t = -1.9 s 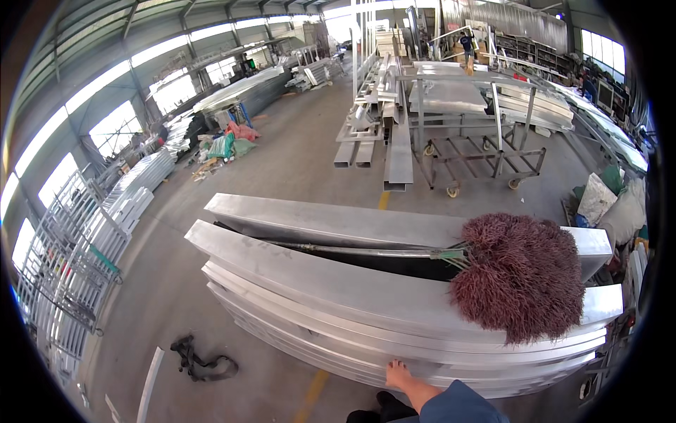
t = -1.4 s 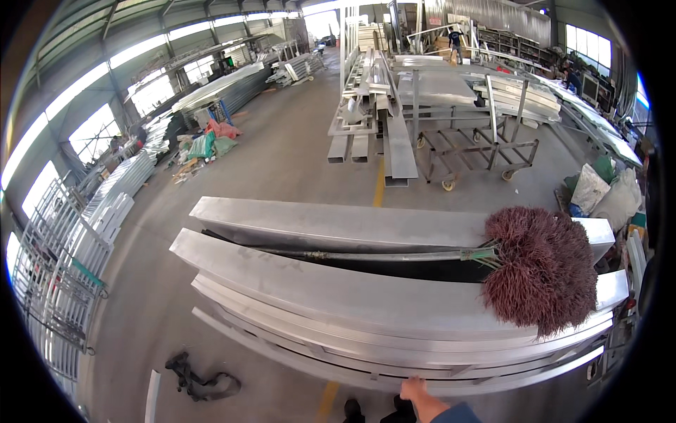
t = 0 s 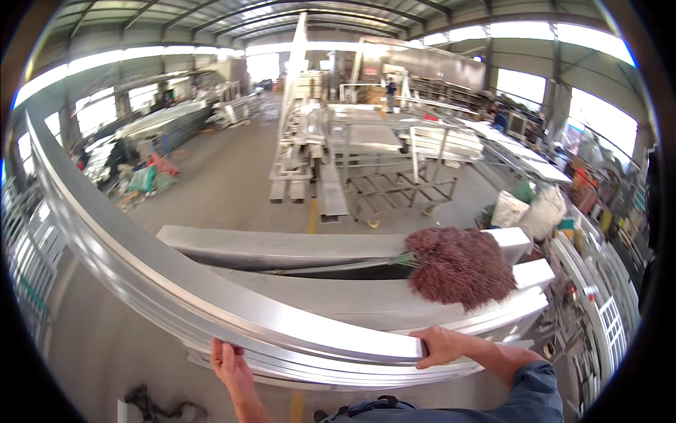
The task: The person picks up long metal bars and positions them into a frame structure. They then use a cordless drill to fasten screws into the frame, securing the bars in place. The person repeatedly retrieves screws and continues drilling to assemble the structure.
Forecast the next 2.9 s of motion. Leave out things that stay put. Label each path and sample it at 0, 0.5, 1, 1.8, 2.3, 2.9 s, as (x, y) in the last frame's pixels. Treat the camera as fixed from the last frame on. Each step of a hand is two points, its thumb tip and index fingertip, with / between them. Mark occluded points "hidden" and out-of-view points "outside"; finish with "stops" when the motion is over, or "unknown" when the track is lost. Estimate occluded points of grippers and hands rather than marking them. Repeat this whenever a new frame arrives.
aluminum railing frame: (269, 333) (363, 275) (493, 358) (460, 353) (437, 352) (370, 348)
left hand: (227, 345)/(224, 331) (352, 286)/(300, 258) (370, 319)/(346, 307) (396, 303)/(359, 284) (360, 297)/(339, 284) (213, 316)/(207, 315)
right hand: (417, 367)/(410, 349) (509, 320)/(502, 298) (549, 329)/(563, 307) (452, 380)/(440, 382) (461, 367)/(444, 361) (437, 354)/(435, 360)

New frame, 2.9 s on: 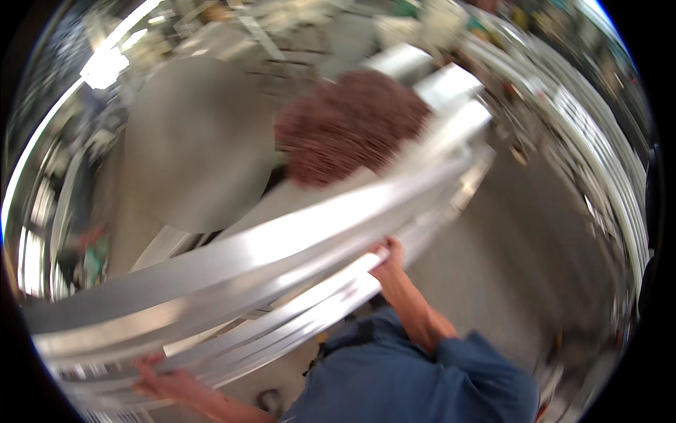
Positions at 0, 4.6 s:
aluminum railing frame: (280, 291) (249, 284)
left hand: (140, 360)/(139, 361) (219, 311)/(231, 311)

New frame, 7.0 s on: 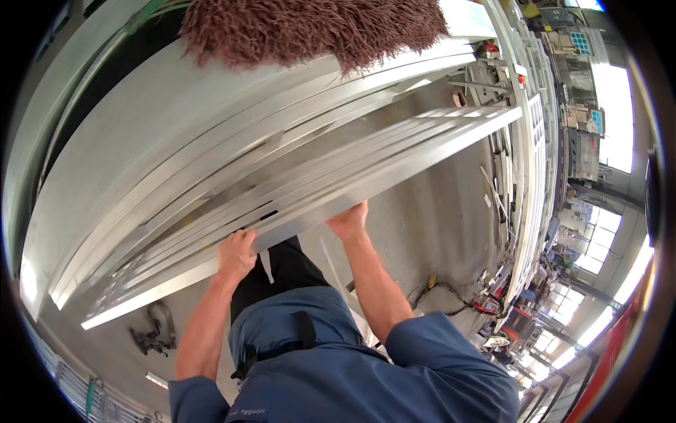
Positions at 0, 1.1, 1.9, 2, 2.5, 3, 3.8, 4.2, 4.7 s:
aluminum railing frame: (296, 203) (129, 261) stops
small metal bit: hidden hidden hidden hidden hidden (168, 246) (145, 298) (153, 347) (251, 371)
left hand: (250, 250)/(253, 234) (232, 265)/(231, 254) (204, 327)/(199, 324) (209, 327)/(204, 325) (199, 326)/(195, 325) (195, 325)/(189, 322) (153, 307)/(153, 301) (153, 352)/(152, 348) (238, 373)/(242, 370)
right hand: (364, 185)/(337, 176) (324, 157)/(318, 160) (177, 270)/(178, 266) (170, 267)/(171, 264) (168, 246)/(166, 245) (168, 247)/(169, 244) (144, 295)/(143, 293) (155, 347)/(156, 344) (251, 371)/(252, 366)

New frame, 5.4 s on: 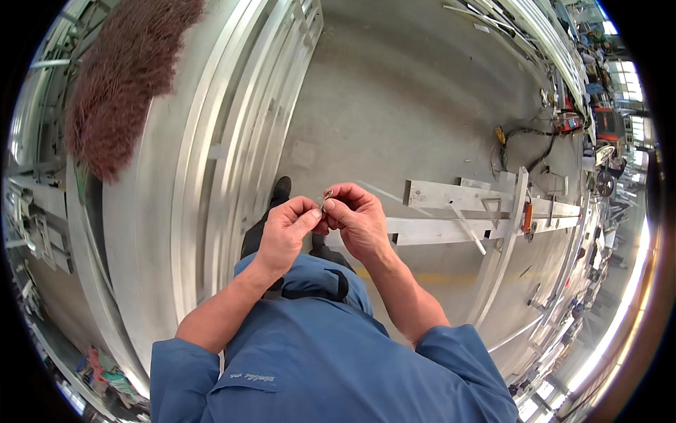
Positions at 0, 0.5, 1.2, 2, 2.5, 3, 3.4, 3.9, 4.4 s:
small metal bit: (323, 204) (360, 110) (482, 48) (554, 88) (582, 104) hidden hidden hidden hidden
left hand: (318, 211)/(324, 218) (348, 115)/(343, 115) (476, 47)/(475, 45) (557, 84)/(554, 84) (575, 97)/(572, 97) (588, 114)/(586, 114) (588, 126)/(586, 125) (593, 135)/(591, 133) (598, 132)/(596, 130)
right hand: (328, 202)/(327, 195) (363, 116)/(361, 109) (490, 52)/(487, 52) (554, 92)/(552, 93) (583, 106)/(582, 106) (561, 172)/(560, 171) (568, 171)/(566, 170) (590, 176)/(589, 176) (583, 179)/(583, 180)

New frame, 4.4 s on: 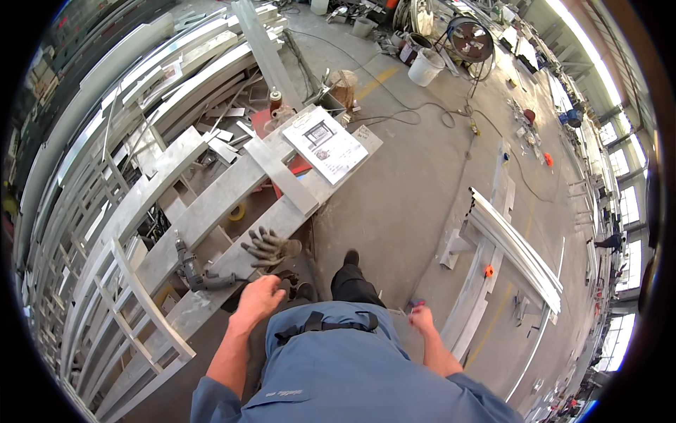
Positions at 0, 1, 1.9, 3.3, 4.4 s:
dark gray power drill: (196, 275) (196, 275) (198, 270) (356, 396) hidden
left hand: (283, 294)/(277, 287) (342, 268)/(333, 274) (196, 254)/(182, 258) (339, 390)/(331, 398) unknown
right hand: (408, 317)/(411, 314) (357, 123)/(356, 123) (410, 241)/(409, 241) (295, 228)/(295, 228) (185, 382)/(186, 380)

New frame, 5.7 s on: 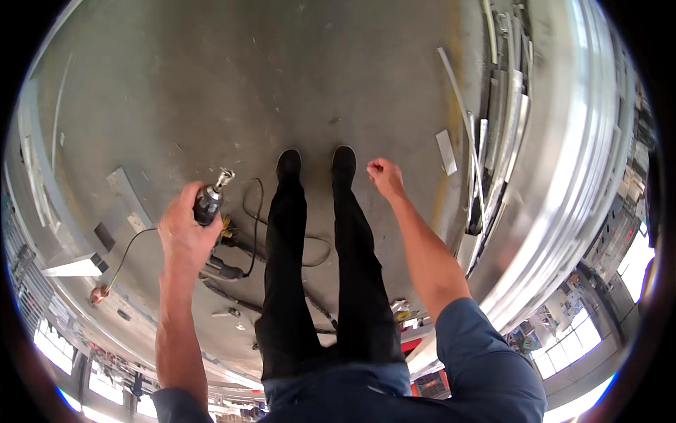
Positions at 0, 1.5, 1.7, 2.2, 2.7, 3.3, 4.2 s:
small metal bit: hidden hidden (421, 388) hidden hidden hidden (385, 422)
dark gray power drill: (207, 217) (333, 375) (365, 412) (385, 418) (394, 413) (411, 407) (404, 409)
left hand: (210, 211)/(203, 190) (348, 377)/(363, 361) (366, 411)/(385, 403) (381, 422)/(388, 412) (389, 418)/(390, 410) (408, 410)/(407, 406) (395, 415)/(392, 410)
right hand: (369, 170)/(370, 167) (390, 367)/(394, 348) (400, 404)/(404, 390) (385, 414)/(391, 407) (378, 417)/(380, 413) (391, 414)/(392, 410) outside/(387, 421)

